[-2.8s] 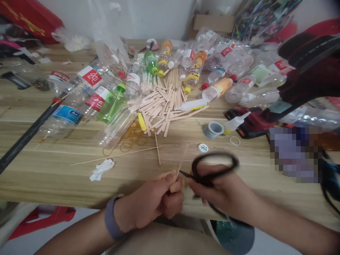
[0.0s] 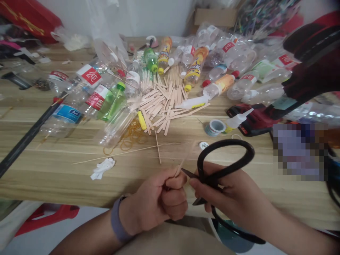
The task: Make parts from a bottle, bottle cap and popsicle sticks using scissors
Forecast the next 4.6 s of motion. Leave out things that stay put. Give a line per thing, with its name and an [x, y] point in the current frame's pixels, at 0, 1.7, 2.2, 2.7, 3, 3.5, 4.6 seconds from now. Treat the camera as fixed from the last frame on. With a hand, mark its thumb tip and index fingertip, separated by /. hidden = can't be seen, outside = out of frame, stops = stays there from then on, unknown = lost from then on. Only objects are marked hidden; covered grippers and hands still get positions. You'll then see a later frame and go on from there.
black scissors: [212, 186] [226, 148] [212, 166] [205, 171] [206, 166] [205, 170] [207, 179]
popsicle stick: [180, 166] [180, 141] [180, 147] [182, 149] [183, 149] [183, 151] [183, 155]
left hand: [186, 170]/[165, 187] [177, 145]/[179, 152] [176, 153]/[178, 161] [176, 156]/[179, 162] [176, 157]/[180, 163] [175, 159]/[181, 167] [173, 170]/[179, 172]
right hand: [188, 181]/[199, 191] [204, 132]/[206, 147] [191, 158]/[198, 170] [186, 162]/[198, 176] [187, 160]/[196, 175] [189, 162]/[188, 166] [184, 166]/[192, 180]

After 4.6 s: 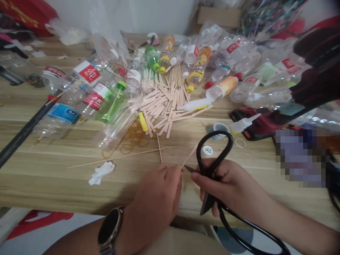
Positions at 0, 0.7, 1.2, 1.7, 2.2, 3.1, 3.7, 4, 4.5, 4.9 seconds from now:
black scissors: [214, 188] [208, 194] [211, 195] [211, 197] [211, 198] [205, 198] [208, 200] [213, 193] [200, 204] [206, 205]
left hand: [177, 177]/[182, 178] [169, 176]/[177, 179] [169, 178]/[178, 182] [170, 177]/[177, 182] [171, 172]/[180, 166] [177, 173]/[180, 187] [174, 179]/[182, 181] [176, 179]/[181, 172] [172, 181]/[181, 174] [171, 178]/[178, 174]
right hand: [189, 174]/[197, 188] [181, 176]/[192, 190] [185, 175]/[195, 189] [184, 175]/[194, 189] [184, 172]/[192, 189] [218, 184]/[204, 189] [205, 179]/[204, 193] [186, 182]/[195, 197] [201, 183]/[194, 188] [197, 181]/[196, 192]

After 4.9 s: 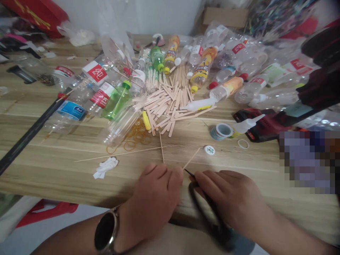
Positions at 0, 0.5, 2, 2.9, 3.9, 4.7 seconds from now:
black scissors: [206, 202] [210, 188] [223, 176] [239, 169] stops
popsicle stick: [188, 162] [175, 155] [185, 163] [203, 164] [205, 157] [210, 169]
popsicle stick: [162, 147] [162, 147] [162, 147] [162, 147] [205, 170] [208, 186]
thin bamboo skewer: [121, 154] [121, 154] [121, 154] [121, 154] [121, 181] [134, 184]
left hand: [173, 174]/[180, 171] [167, 164]/[169, 174] [182, 171]/[184, 176] [184, 175]/[183, 176] [182, 172]/[191, 169] [191, 178]/[194, 185]
right hand: [198, 178]/[196, 189] [195, 189]/[210, 195] [239, 178]/[223, 165] [209, 149]/[198, 160] [202, 167]/[196, 152] [217, 175]/[207, 173]

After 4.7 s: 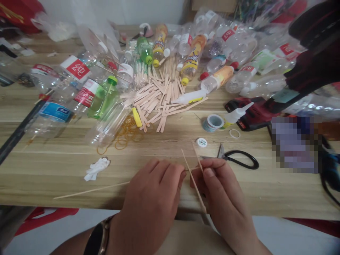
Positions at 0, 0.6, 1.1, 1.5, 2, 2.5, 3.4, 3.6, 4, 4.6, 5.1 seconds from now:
popsicle stick: [199, 161] [196, 166] [194, 164] [192, 166] [192, 163] [196, 166] [187, 166] [185, 164] [199, 200] [186, 166] [206, 203]
popsicle stick: [193, 180] [193, 189] [192, 189] [188, 187] [187, 182] [190, 183] [176, 186] [181, 188] [185, 202] [176, 169] [182, 181]
thin bamboo skewer: [120, 184] [121, 186] [120, 180] [183, 175] [182, 171] [184, 171] [113, 188] [111, 189] [178, 187] [101, 198] [103, 193]
left hand: [180, 173]/[184, 178] [181, 179]/[182, 193] [177, 176]/[182, 188] [181, 173]/[181, 188] [180, 170]/[179, 185] [185, 170]/[191, 186] [176, 174]/[178, 190] [176, 172]/[178, 188] [182, 182]/[176, 206] [166, 181]/[171, 190] [168, 191]/[174, 200]
right hand: [205, 167]/[197, 166] [202, 177]/[202, 194] [195, 173]/[201, 189] [194, 176]/[198, 186] [193, 173]/[195, 185] [199, 171]/[191, 176] [199, 189]/[184, 164] [189, 183]/[191, 185] [194, 168]/[189, 166] [185, 195]/[198, 216] [209, 236]/[209, 209]

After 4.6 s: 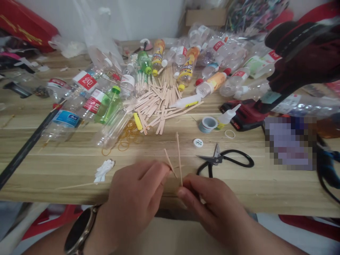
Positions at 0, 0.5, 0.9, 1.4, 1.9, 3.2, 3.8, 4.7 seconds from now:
popsicle stick: [180, 161] [190, 185] [194, 195] [179, 171] [180, 166] [182, 184] [182, 176] [179, 161]
popsicle stick: [171, 164] [176, 174] [177, 179] [171, 163] [172, 169] [173, 168] [175, 169] [177, 173]
thin bamboo skewer: [106, 182] [108, 179] [110, 177] [111, 175] hidden hidden hidden hidden
left hand: [160, 172]/[166, 181] [163, 182]/[169, 191] [166, 182]/[173, 190] [161, 168]/[168, 173] [165, 171]/[165, 184] [173, 173]/[170, 184] [172, 170]/[170, 181] [179, 164]/[179, 177]
right hand: [177, 185]/[190, 206] [188, 204]/[195, 193] [174, 154]/[181, 174] [174, 195]/[191, 202] [178, 161]/[180, 174] [197, 182]/[179, 175] [190, 169]/[180, 175] [184, 169]/[171, 163]

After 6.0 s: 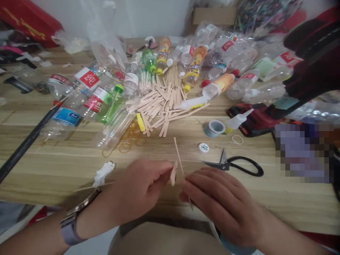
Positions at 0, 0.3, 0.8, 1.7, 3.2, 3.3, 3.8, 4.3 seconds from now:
popsicle stick: [182, 169] [186, 185] [187, 169] [180, 202] [187, 197] [189, 201] [186, 184] [187, 187]
popsicle stick: [174, 174] [175, 169] [180, 177] [180, 188] [179, 168] [180, 168] [187, 194] [185, 206]
thin bamboo skewer: [110, 183] [118, 177] [122, 188] [132, 217] hidden hidden hidden hidden
left hand: [165, 176]/[172, 188] [166, 179]/[171, 189] [164, 179]/[172, 188] [191, 185]/[175, 203] [188, 176]/[177, 191] [190, 177]/[180, 194] [198, 182]/[189, 200] [203, 194]/[191, 221]
right hand: [196, 197]/[181, 187] [201, 182]/[183, 176] [184, 170]/[186, 183] [190, 183]/[188, 188] [183, 187]/[185, 186] [185, 192]/[189, 190] [189, 190]/[193, 198] [184, 202]/[186, 203]

